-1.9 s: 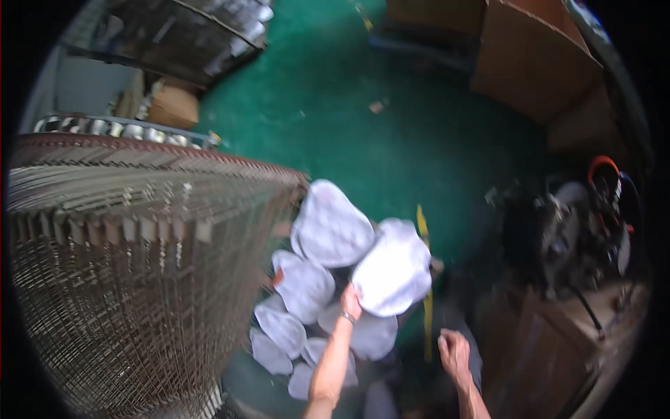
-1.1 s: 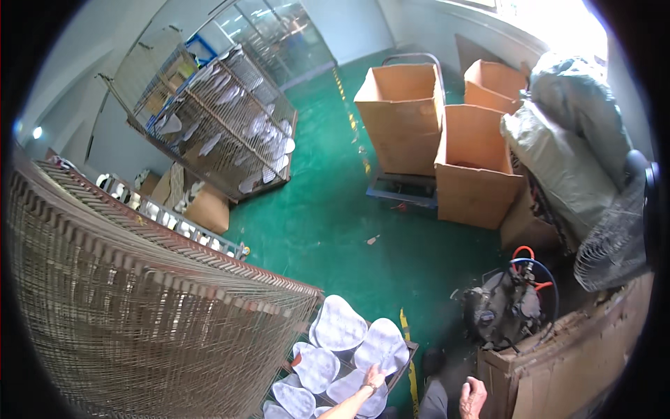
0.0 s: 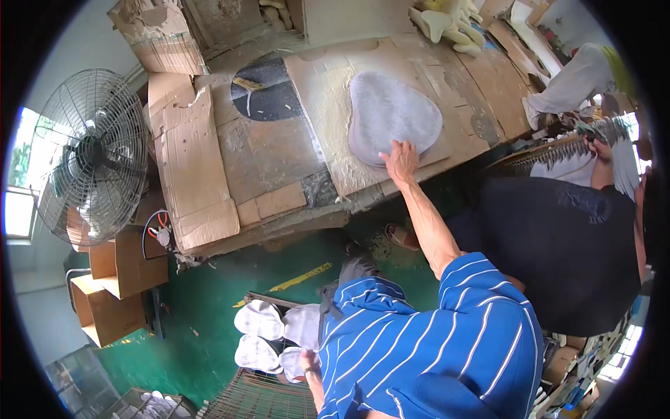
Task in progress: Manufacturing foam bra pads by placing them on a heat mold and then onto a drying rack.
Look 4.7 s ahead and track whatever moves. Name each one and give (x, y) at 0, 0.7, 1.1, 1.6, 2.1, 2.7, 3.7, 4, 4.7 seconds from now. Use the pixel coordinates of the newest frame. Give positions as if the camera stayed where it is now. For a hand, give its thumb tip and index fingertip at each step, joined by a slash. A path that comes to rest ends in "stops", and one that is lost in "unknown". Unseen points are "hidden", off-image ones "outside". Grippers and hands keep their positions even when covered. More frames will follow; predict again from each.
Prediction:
white foam pad with brown underside: (390, 117) (332, 155) (256, 344) (212, 366) (175, 336) (174, 345) (201, 349) (247, 357) (255, 357)
hinged wire rack shelf: hidden hidden hidden (313, 378) (302, 351) stops
left hand: (302, 345)/(300, 342) (315, 219)/(325, 207) (265, 371)/(259, 375) (277, 397)/(269, 411) (215, 322)/(217, 329) (193, 334)/(198, 342) (216, 353)/(214, 354) (267, 364)/(265, 365) (270, 348)/(274, 353)
right hand: (385, 154)/(394, 147) (337, 142)/(335, 135) (253, 306)/(251, 295) (217, 342)/(215, 338) (199, 335)/(201, 328) (185, 346)/(186, 340) (178, 333)/(179, 327) (224, 318)/(224, 314) (240, 314)/(238, 311)

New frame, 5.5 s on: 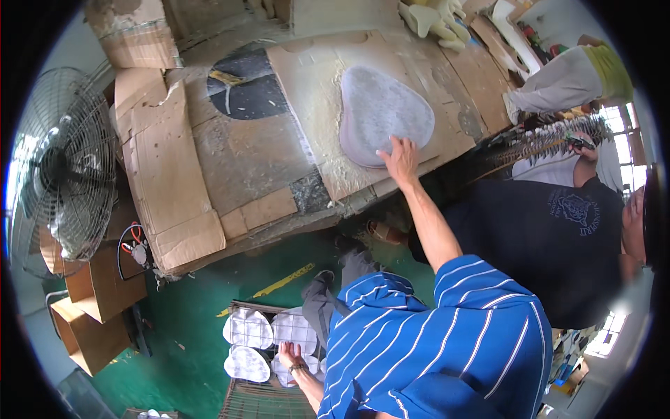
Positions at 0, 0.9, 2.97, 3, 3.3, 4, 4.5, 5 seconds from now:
white foam pad with brown underside: (384, 115) (258, 258) (291, 369) stops
white foam pad with brown underside: hidden (374, 112) (374, 112) (374, 112) (374, 112) (374, 112) (382, 111) (384, 102)
left hand: (281, 343)/(279, 341) (328, 245)/(263, 238) (288, 344)/(285, 341) (287, 347)/(284, 345) (290, 339)/(288, 336) (281, 293)/(279, 290) (277, 293)/(274, 289) (280, 312)/(273, 306)
right hand: (381, 152)/(390, 139) (252, 252)/(260, 232) (278, 309)/(274, 300) (279, 306)/(274, 297) (295, 259)/(291, 251) (354, 156)/(361, 148) (374, 142)/(382, 129) (385, 126)/(390, 119)

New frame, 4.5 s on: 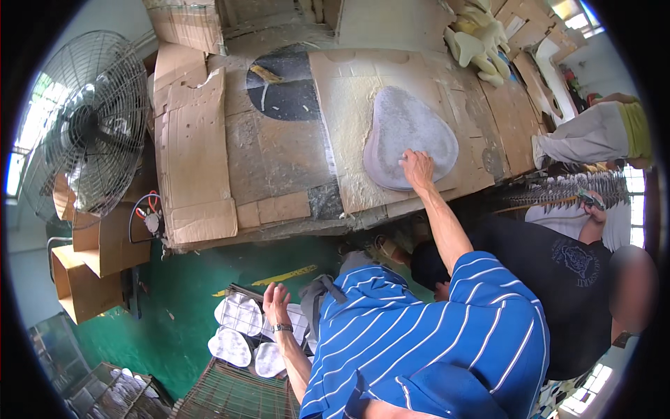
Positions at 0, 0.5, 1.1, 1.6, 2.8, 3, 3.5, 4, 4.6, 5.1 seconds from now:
white foam pad with brown underside: (410, 138) (414, 131) (251, 287) (225, 381) (312, 373) stops
white foam pad with brown underside: hidden (397, 180) (397, 180) (397, 180) (397, 180) (397, 180) (397, 180) (430, 147) (413, 148) (272, 375)
left hand: (276, 288)/(274, 283) (274, 306)/(269, 299) (285, 301)/(273, 269) (250, 353)/(246, 356) (323, 356)/(330, 351) (309, 336)/(313, 337) (276, 356)/(273, 351) (296, 324)/(294, 318) (301, 304)/(298, 295) (296, 315)/(294, 305)
right hand: (397, 166)/(407, 155) (411, 153)/(417, 147) (252, 259)/(251, 239) (237, 375)/(225, 361) (273, 300)/(269, 294) (277, 312)/(273, 303) (322, 270)/(324, 260) (399, 182)/(409, 173) (406, 149)/(405, 144) (309, 309)/(303, 301)

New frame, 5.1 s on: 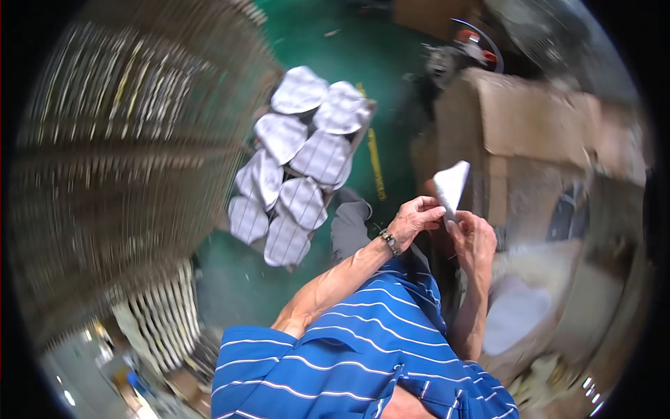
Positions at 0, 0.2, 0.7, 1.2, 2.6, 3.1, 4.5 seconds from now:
white foam pad with brown underside: (451, 188) (351, 191) (262, 229) (231, 233) hidden hidden (245, 225)
white foam pad with brown underside: (515, 312) (515, 312) (515, 312) (515, 312) (515, 312) (522, 315) (281, 219)
left hand: (438, 206)/(439, 201) (376, 209)/(378, 199) (277, 234)/(275, 235) (247, 241)/(245, 242) (419, 195)/(418, 187) (433, 213)/(430, 204) (281, 228)/(278, 222)
right hand: (452, 225)/(458, 218) (389, 221)/(395, 212) (334, 204)/(337, 193) (353, 197)/(355, 191) (486, 272)/(489, 275) (493, 306)/(497, 312) (303, 216)/(304, 205)

